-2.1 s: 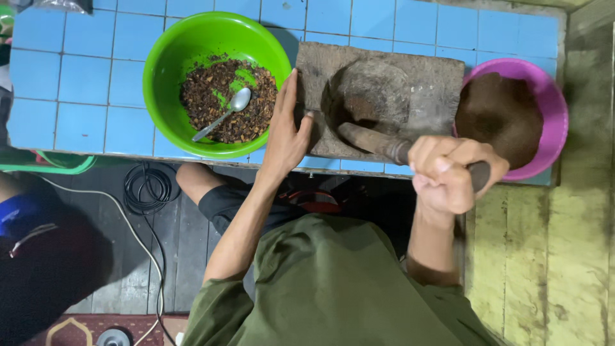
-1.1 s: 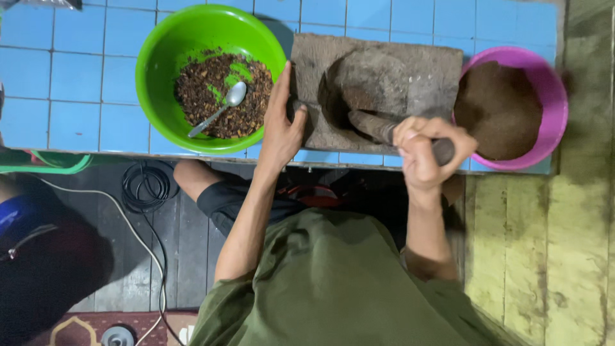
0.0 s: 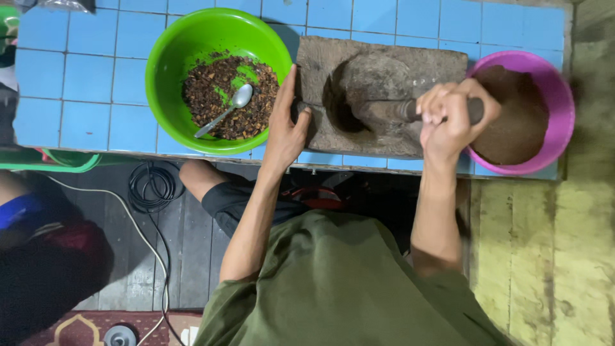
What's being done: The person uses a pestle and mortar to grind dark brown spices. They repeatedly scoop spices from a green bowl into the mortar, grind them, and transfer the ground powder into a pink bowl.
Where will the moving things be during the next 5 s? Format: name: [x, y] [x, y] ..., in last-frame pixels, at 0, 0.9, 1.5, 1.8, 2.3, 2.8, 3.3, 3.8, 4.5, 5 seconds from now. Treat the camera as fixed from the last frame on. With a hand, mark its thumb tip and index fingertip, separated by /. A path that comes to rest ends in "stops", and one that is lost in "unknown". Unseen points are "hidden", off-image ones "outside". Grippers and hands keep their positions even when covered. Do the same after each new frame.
wooden pestle: [418, 111] [415, 147] [426, 143] [405, 129] [413, 113] [403, 131] [432, 131] [422, 129] [392, 136] [414, 139]
right hand: [442, 93]/[449, 116] [431, 159]/[441, 178] [441, 143]/[451, 157] [412, 130]/[419, 147] [443, 114]/[446, 136] [412, 124]/[423, 145] [451, 128]/[457, 146] [445, 122]/[453, 144] [395, 150]/[401, 163] [427, 146]/[437, 163]

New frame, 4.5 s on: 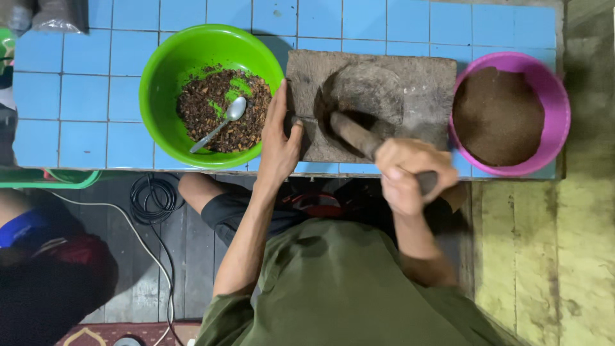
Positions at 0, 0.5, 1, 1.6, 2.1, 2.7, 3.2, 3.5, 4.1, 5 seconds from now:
wooden pestle: [381, 151] [403, 152] [414, 153] [420, 150] [412, 144] [395, 158] [393, 137] [408, 150] [419, 146] [415, 142]
right hand: [384, 165]/[391, 177] [416, 159]/[427, 175] [433, 158]/[443, 169] [445, 156]/[452, 172] [439, 148]/[446, 166] [403, 168]/[411, 183] [407, 144]/[411, 160] [426, 157]/[435, 171] [439, 150]/[449, 161] [448, 142]/[451, 159]

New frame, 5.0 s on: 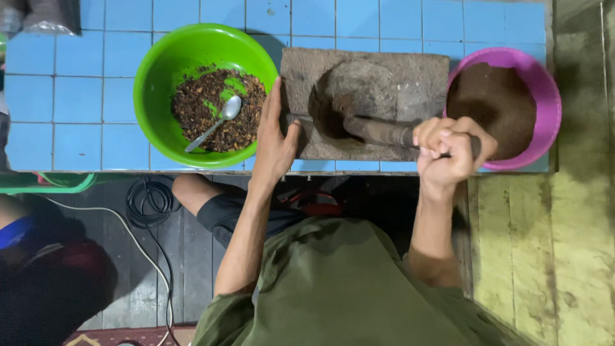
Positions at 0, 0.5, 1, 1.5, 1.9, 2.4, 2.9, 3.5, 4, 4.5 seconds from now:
wooden pestle: [408, 136] [402, 124] [391, 135] [374, 146] [409, 145] [398, 140] [387, 133] [389, 132] [388, 136] [386, 136]
right hand: [441, 135]/[444, 152] [430, 116]/[437, 135] [396, 140]/[407, 157] [380, 161]/[386, 174] [428, 145]/[437, 162] [411, 143]/[419, 161] [394, 133]/[403, 151] [399, 132]/[407, 148] [391, 142]/[404, 155] [399, 144]/[405, 159]

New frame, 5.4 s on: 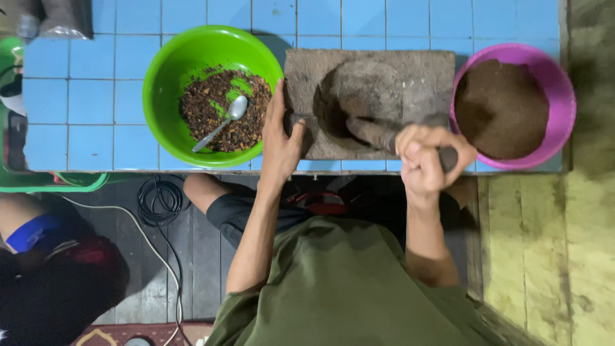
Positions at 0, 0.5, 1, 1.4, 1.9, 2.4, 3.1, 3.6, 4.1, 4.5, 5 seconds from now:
wooden pestle: [399, 141] [392, 119] [407, 130] [430, 134] [422, 133] [401, 126] [415, 130] [416, 122] [411, 124] [433, 118] [431, 128]
right hand: [407, 145]/[416, 160] [404, 121]/[407, 134] [450, 129]/[451, 147] [467, 132]/[471, 144] [462, 123]/[462, 142] [429, 121]/[437, 135] [448, 117]/[449, 130] [466, 103]/[468, 120] [450, 108]/[453, 130] [479, 107]/[474, 128] [467, 115]/[470, 135]

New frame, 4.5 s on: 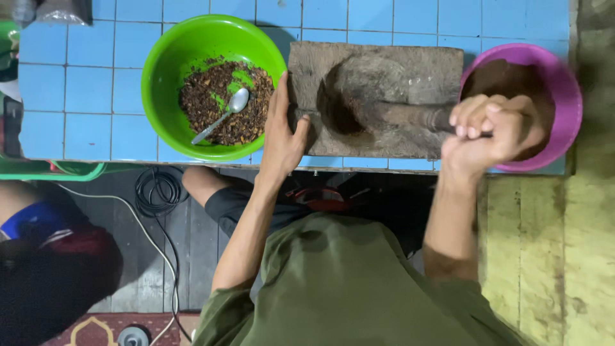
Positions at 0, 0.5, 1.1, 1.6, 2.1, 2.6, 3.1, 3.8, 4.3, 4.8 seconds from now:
wooden pestle: [440, 118] [438, 128] [434, 139] [411, 136] [398, 125] [384, 118] [428, 133] [384, 124] [407, 148] [388, 152]
right hand: [488, 108]/[482, 130] [476, 116]/[479, 137] [474, 140]/[478, 160] [433, 140]/[442, 154] [403, 126]/[411, 142] [390, 121]/[397, 129] [447, 133]/[456, 148] [375, 120]/[383, 144] [424, 156]/[438, 162] [391, 167]/[400, 183]

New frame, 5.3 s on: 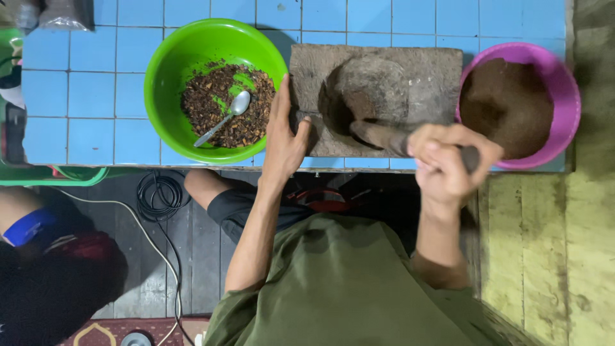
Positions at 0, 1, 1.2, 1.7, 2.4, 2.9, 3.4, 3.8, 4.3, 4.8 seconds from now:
wooden pestle: [410, 144] [401, 122] [432, 141] [403, 140] [412, 144] [403, 126] [419, 114] [429, 141] [422, 144] [419, 133]
right hand: [426, 142]/[433, 152] [415, 124]/[421, 139] [464, 141]/[467, 156] [418, 146]/[428, 163] [428, 139]/[439, 146] [414, 129]/[422, 145] [446, 106]/[449, 127] [488, 137]/[490, 150] [465, 151]/[469, 167] [450, 123]/[453, 143]

